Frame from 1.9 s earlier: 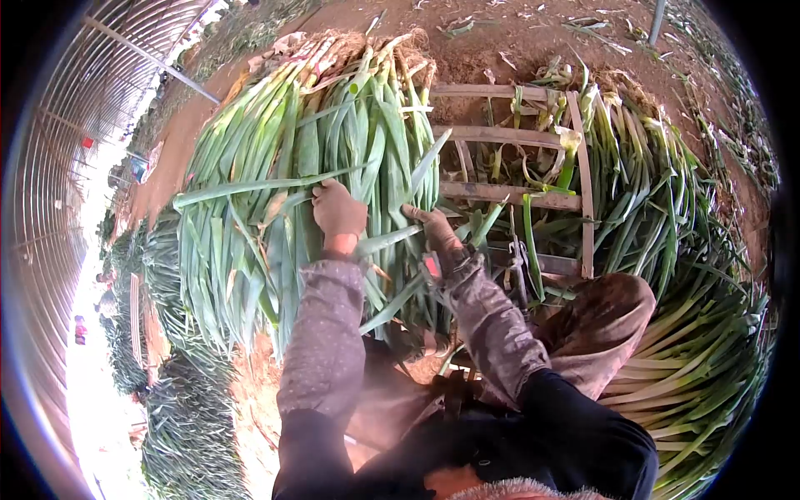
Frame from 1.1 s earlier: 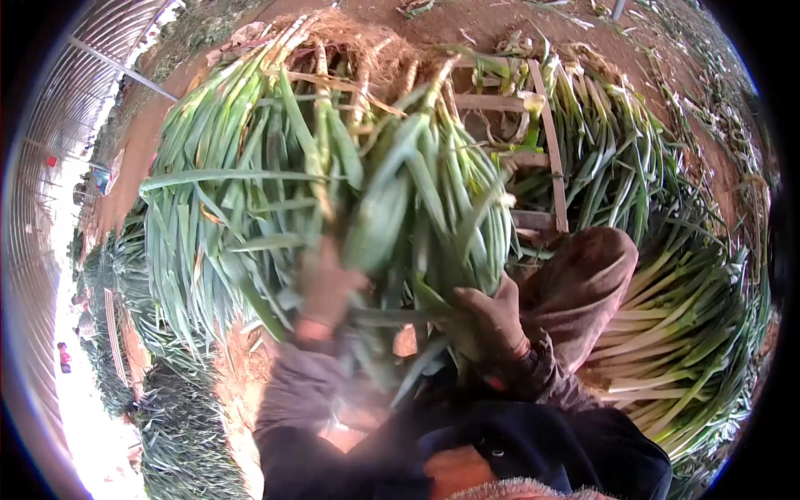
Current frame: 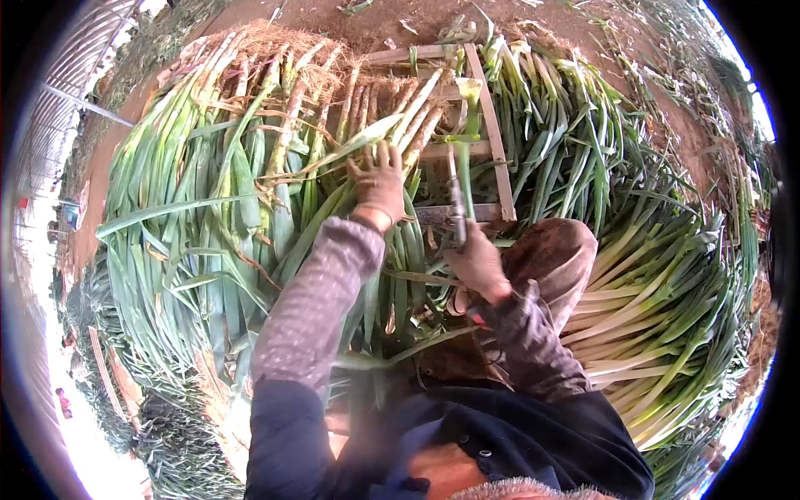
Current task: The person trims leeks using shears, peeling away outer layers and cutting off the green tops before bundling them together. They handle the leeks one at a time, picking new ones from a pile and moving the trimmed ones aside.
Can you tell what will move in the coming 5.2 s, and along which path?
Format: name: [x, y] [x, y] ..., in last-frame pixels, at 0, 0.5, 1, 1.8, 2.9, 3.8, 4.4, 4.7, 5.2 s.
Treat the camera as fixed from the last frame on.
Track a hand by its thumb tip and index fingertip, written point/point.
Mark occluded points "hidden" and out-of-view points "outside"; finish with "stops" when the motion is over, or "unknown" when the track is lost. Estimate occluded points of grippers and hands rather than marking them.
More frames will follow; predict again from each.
metal shears: [456, 206] [463, 227] [474, 250] [474, 250] [474, 250] [468, 248] [435, 287] [431, 289] [460, 320]
long leek: hidden hidden hidden hidden hidden [417, 193] [420, 207] [419, 215] [424, 224]
long leek: [406, 152] [383, 183] stops
long leek: [388, 137] [375, 151] [352, 173] stops
left hand: [387, 180]/[389, 143] [355, 169]/[340, 139] [359, 127]/[343, 87] [464, 99]/[453, 97] [476, 92]/[460, 87] [429, 247]/[430, 251] [430, 252]/[436, 263] [427, 261]/[432, 268] [432, 272]/[433, 275]
right hand: [450, 252]/[465, 224] [452, 262]/[474, 237] [504, 224]/[515, 214] [476, 71]/[470, 66] [474, 27]/[480, 31] [468, 293]/[479, 279] [445, 324]/[450, 299] [427, 325]/[443, 278] [464, 356]/[469, 330]

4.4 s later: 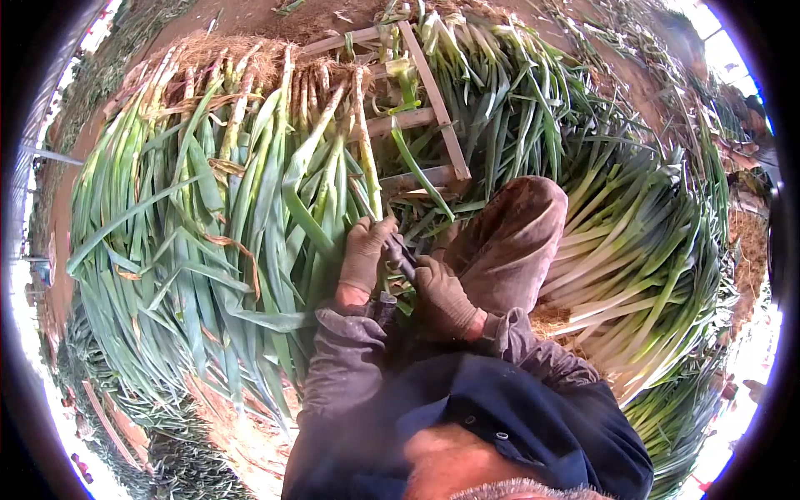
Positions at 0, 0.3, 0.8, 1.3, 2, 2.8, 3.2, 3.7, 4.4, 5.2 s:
metal shears: [400, 254] [396, 256] [431, 280] [419, 260] [390, 168] [389, 218] [428, 224] [423, 231] [402, 232] [400, 241]
long leek: [370, 175] [370, 183] [378, 193] [379, 190] [380, 192] [413, 182] stops
long leek: [334, 162] [334, 162] [334, 162] [334, 162] [334, 162] [334, 156] [359, 156] [366, 161] [369, 170] [368, 172]
long leek: [304, 156] [304, 156] [304, 156] [304, 156] [304, 156] [301, 159] [320, 158] [332, 171] stops
left hand: [387, 216]/[396, 228] [385, 225]/[392, 233] [394, 240]/[395, 243] [388, 238]/[393, 242] [390, 238]/[395, 247] [339, 201]/[322, 185] [354, 211]/[334, 196] [379, 197]/[352, 186] [371, 210]/[355, 193] [368, 210]/[351, 192]
right hand: [417, 290]/[417, 262] [399, 293]/[406, 243] [443, 316]/[442, 289] [428, 288]/[430, 262] [395, 191]/[406, 183] [401, 253]/[401, 235] [439, 267]/[435, 238] [427, 269]/[433, 232] [413, 264]/[413, 237] [412, 274]/[412, 252]

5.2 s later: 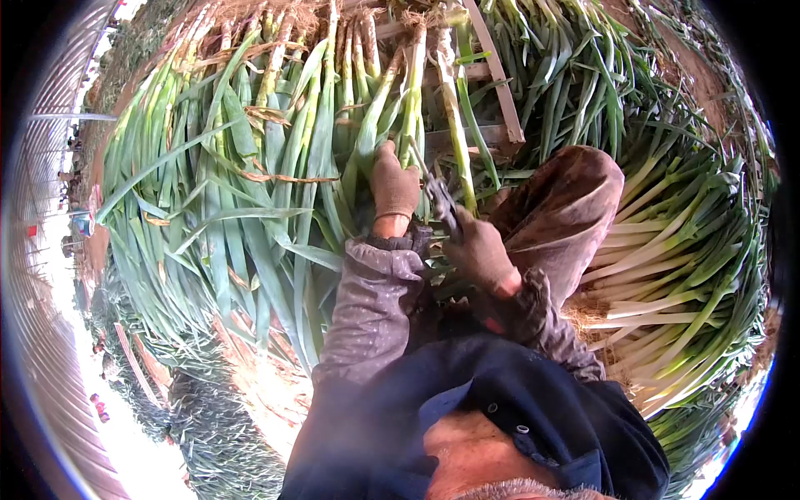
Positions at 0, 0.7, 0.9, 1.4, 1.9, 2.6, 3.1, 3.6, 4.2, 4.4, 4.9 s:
metal shears: [440, 200] [437, 106] [438, 74] [442, 146] [442, 228] [430, 166] [424, 103] [457, 138] [500, 144] [517, 149] [415, 146]
long leek: [459, 144] [459, 144] [459, 144] [459, 144] [459, 144] [459, 144] [459, 144] [459, 144] [478, 124] [494, 124] [477, 109]
long leek: [411, 122] [413, 110] [414, 107] [415, 120] [415, 120] [415, 120] [415, 120] [415, 120] [466, 118] [482, 120] [461, 104]
long leek: [370, 125] [370, 125] [370, 125] [379, 99] [389, 138] [392, 133] [394, 128] [406, 118] [451, 120] [468, 122] [444, 103]
left hand: [409, 163]/[392, 143] [409, 166]/[395, 143] [415, 165]/[400, 143] [363, 125]/[354, 110] [370, 162]/[365, 157] [363, 155]/[359, 156] [377, 152]/[366, 155] [419, 156]/[396, 138] [475, 154]/[471, 150] [490, 159]/[485, 155] [365, 162]/[363, 157]
right hand: [449, 238]/[452, 214] [440, 140]/[452, 130] [437, 103]/[449, 98] [456, 184]/[457, 170] [451, 275]/[450, 237] [440, 205]/[443, 187] [432, 136]/[439, 126] [462, 174]/[467, 162] [500, 186]/[501, 171] [507, 181]/[504, 173] [418, 177]/[437, 187]

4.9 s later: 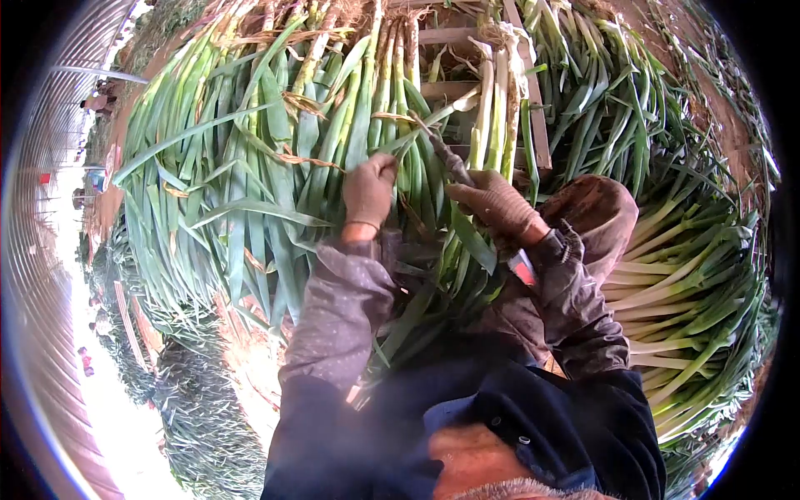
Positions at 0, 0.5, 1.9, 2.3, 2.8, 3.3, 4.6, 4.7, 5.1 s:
metal shears: [448, 159] [429, 118] [410, 74] [428, 79] [456, 121] [506, 201] [467, 180] [461, 186] [442, 164]
slender leek: [415, 94] [415, 94] [398, 39] [395, 52] [406, 72] [445, 110] [465, 135] stops
slender leek: [400, 97] [400, 97] [400, 97] [400, 97] [400, 97] [400, 97] [400, 97] [417, 116] [416, 107]
left hand: [394, 166]/[393, 161] [401, 122]/[398, 114] [404, 110]/[397, 108] [423, 144]/[424, 146] [404, 109]/[399, 107] [491, 187]/[479, 169] [447, 189]/[438, 180] [433, 183]/[424, 172] [423, 171]/[413, 155]
right hand: [447, 190]/[463, 203] [430, 148]/[442, 160] [409, 97]/[418, 103] [428, 101]/[436, 101] [459, 155]/[464, 160] [504, 246]/[500, 227] [463, 212]/[483, 211] [458, 217]/[477, 210] [447, 192]/[463, 188]

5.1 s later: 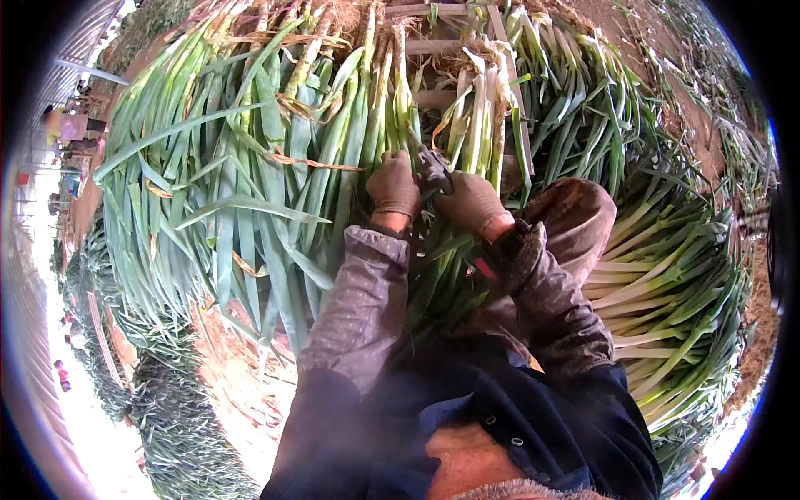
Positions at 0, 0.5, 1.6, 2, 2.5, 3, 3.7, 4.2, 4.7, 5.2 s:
metal shears: [432, 169] [426, 127] [439, 139] [448, 169] [468, 182] [470, 211] [446, 214] [437, 160] [433, 105] [436, 143]
slender leek: [404, 115] [402, 106] [459, 115] [436, 120] [436, 120] [436, 120] [436, 120] [436, 120] hidden hidden
slender leek: [389, 125] [389, 125] [389, 125] [370, 105] [366, 127] [405, 153] [411, 139] [412, 137] [412, 130] [428, 138]
slender leek: [378, 119] hidden hidden [356, 109] [370, 121] [385, 134] stops
left hand: [412, 177]/[402, 160] [413, 168]/[402, 153] [459, 220]/[457, 199] [378, 132]/[372, 121] [433, 180]/[426, 167] [400, 161]/[397, 169] [416, 176]/[401, 171] [414, 178]/[405, 174] [416, 173]/[405, 168] [429, 179]/[415, 180]
right hand: [437, 195]/[452, 192] [430, 151]/[443, 150] [442, 170]/[446, 161] [452, 204]/[452, 199] [474, 211]/[481, 212] [455, 239]/[462, 217] [442, 245]/[463, 223] [431, 187]/[452, 184] [425, 133]/[438, 132] [428, 170]/[441, 162]

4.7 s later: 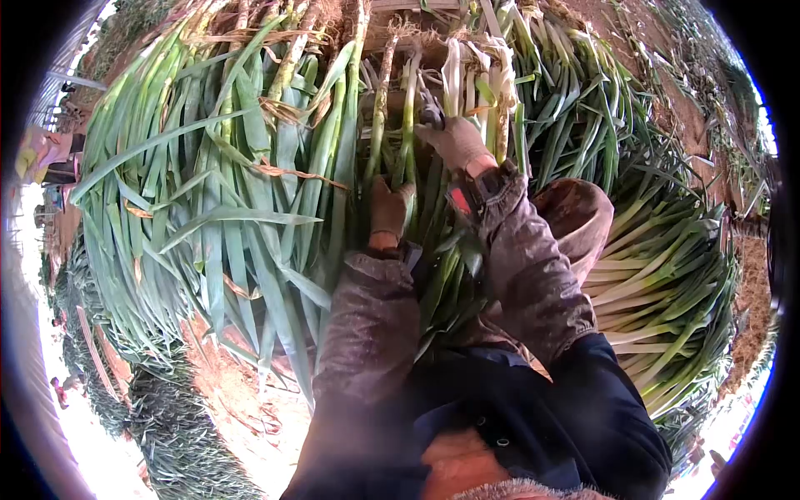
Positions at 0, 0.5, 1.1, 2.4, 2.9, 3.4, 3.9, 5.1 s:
metal shears: [429, 106] [436, 151] [413, 204] [438, 89] [442, 128] [437, 229] [420, 199] [399, 101]
slender leek: [408, 135] [425, 142] [432, 142] hidden hidden hidden hidden hidden
slender leek: [378, 131] [378, 131] [379, 141] [417, 132] [423, 130] [423, 130] [423, 130] hidden
long leek: [352, 81] [352, 81] [352, 81] [352, 81] [365, 64] [384, 141] [380, 154] [382, 139]
left hand: [412, 179]/[398, 174] [426, 186]/[410, 186] [374, 183]/[367, 164] [413, 181]/[407, 171] [369, 94]/[356, 90] [397, 199]/[386, 188] [392, 198]/[392, 192] [393, 199]/[387, 183]
right hand: [421, 137]/[433, 134] [428, 180]/[440, 170] [410, 237]/[431, 223] [425, 107]/[441, 118] [433, 157]/[439, 149] [436, 262]/[451, 245] [416, 230]/[437, 217] [390, 126]/[414, 127]

